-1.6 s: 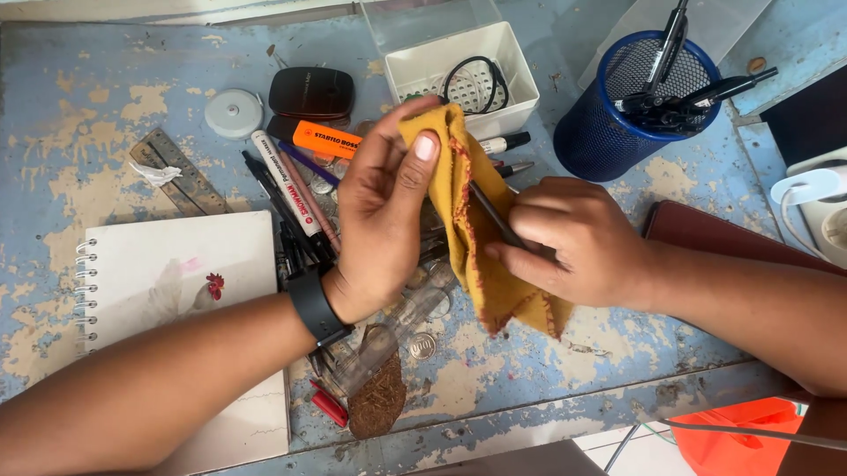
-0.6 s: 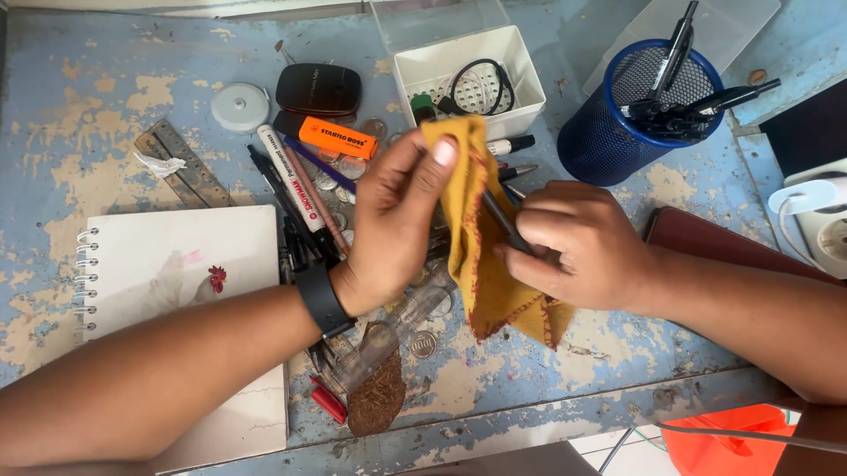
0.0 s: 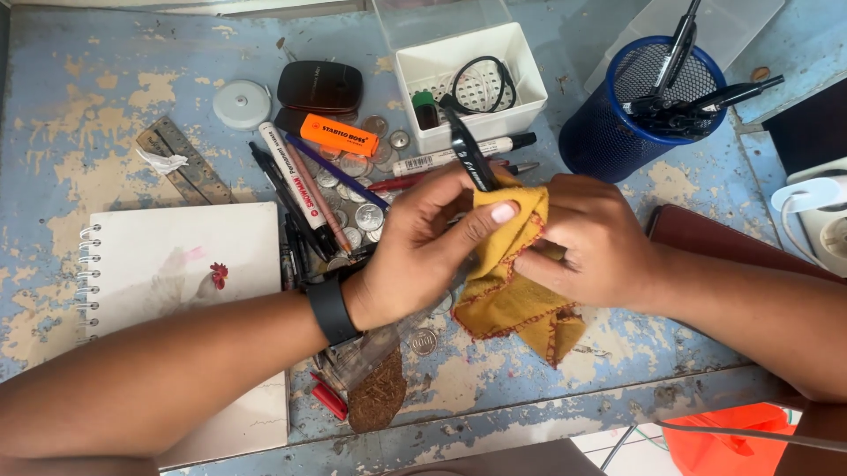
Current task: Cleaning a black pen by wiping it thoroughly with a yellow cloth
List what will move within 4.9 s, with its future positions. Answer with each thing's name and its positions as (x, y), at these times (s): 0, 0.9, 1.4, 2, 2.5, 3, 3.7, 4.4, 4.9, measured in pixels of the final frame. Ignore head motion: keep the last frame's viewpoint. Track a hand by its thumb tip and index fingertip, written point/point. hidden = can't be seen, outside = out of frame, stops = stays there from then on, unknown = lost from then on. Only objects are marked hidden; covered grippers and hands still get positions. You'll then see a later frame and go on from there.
yellow cloth with red stitching: (510, 271) (503, 260) (508, 252) (512, 272) (474, 216) (506, 250) (503, 268) (479, 229) (501, 271)
black retractable pen: (483, 178) (469, 159) (454, 150) (485, 180) (494, 204) (465, 166) (476, 180) (495, 202) (483, 186)
left hand: (506, 207)/(508, 201) (492, 194)/(507, 180) (482, 178)/(490, 161) (507, 216)/(518, 192) (438, 141)/(461, 125) (487, 187)/(492, 162) (500, 207)/(505, 176) (439, 140)/(457, 129) (502, 210)/(508, 193)
right hand: (507, 238)/(529, 244) (500, 242)/(538, 249) (510, 230)/(541, 235) (506, 247)/(525, 238) (499, 241)/(544, 242) (514, 236)/(509, 227) (508, 238)/(516, 235) (500, 239)/(556, 247) (507, 245)/(523, 238)

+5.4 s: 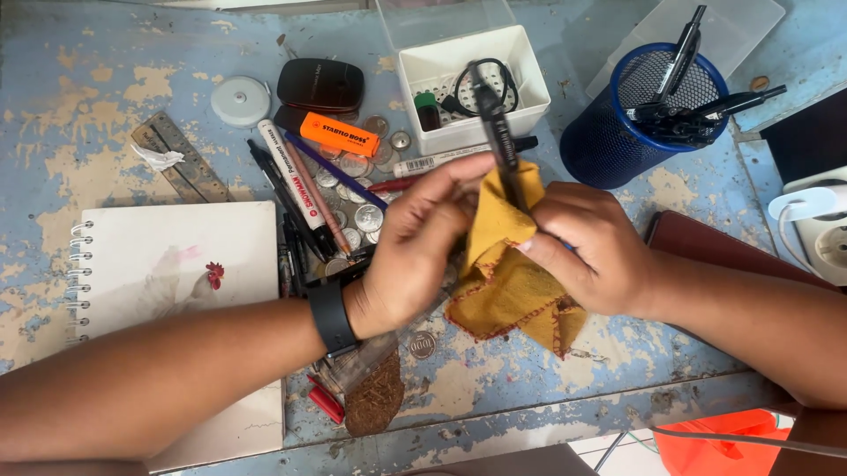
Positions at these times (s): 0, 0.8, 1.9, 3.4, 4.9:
yellow cloth with red stitching: (506, 264) (438, 193) (483, 232) (498, 226) (508, 232)
black retractable pen: (511, 172) (493, 174) (450, 152) (466, 137) (476, 128)
left hand: (473, 204)/(500, 160) (407, 155)/(443, 108) (486, 195)/(535, 194) (502, 218)/(516, 194) (515, 232)/(519, 194)
right hand: (518, 239)/(535, 245) (504, 238)/(551, 244) (506, 253)/(538, 257) (552, 257)/(534, 263) (531, 240)/(542, 253)

